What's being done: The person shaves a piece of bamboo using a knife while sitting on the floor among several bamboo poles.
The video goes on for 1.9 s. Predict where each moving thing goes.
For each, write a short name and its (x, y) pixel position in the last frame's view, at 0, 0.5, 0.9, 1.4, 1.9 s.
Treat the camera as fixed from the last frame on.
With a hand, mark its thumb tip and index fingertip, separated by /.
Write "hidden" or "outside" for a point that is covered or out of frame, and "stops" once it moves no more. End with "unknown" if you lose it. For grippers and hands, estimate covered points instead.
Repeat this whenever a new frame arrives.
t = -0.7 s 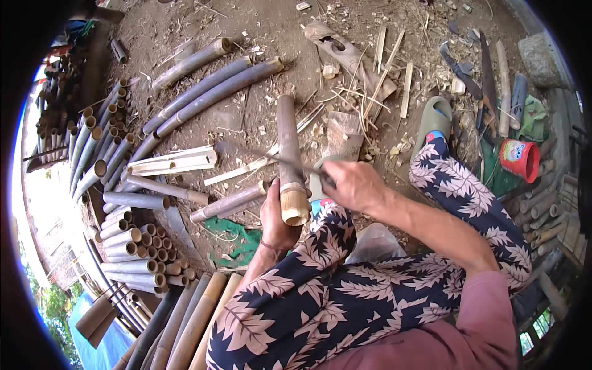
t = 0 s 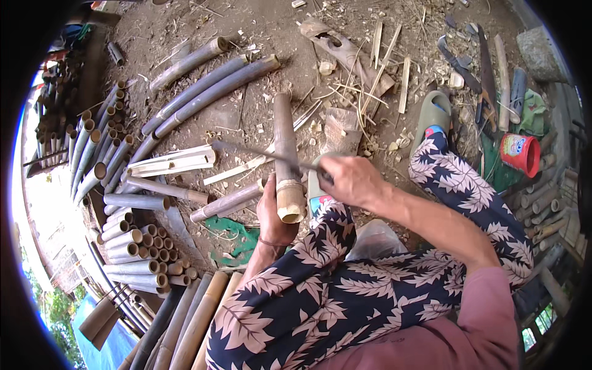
long dark-bladed knife: (282, 159) (284, 157) (266, 190) (288, 145) (386, 87)
left hand: (266, 177)/(290, 175) (266, 175)/(294, 175) (273, 184)/(285, 179) (269, 175)/(288, 173) (255, 206)/(249, 198)
right hand: (317, 186)/(322, 177) (321, 191)/(326, 179) (312, 202)/(312, 188) (318, 182)/(327, 172) (401, 124)/(405, 124)

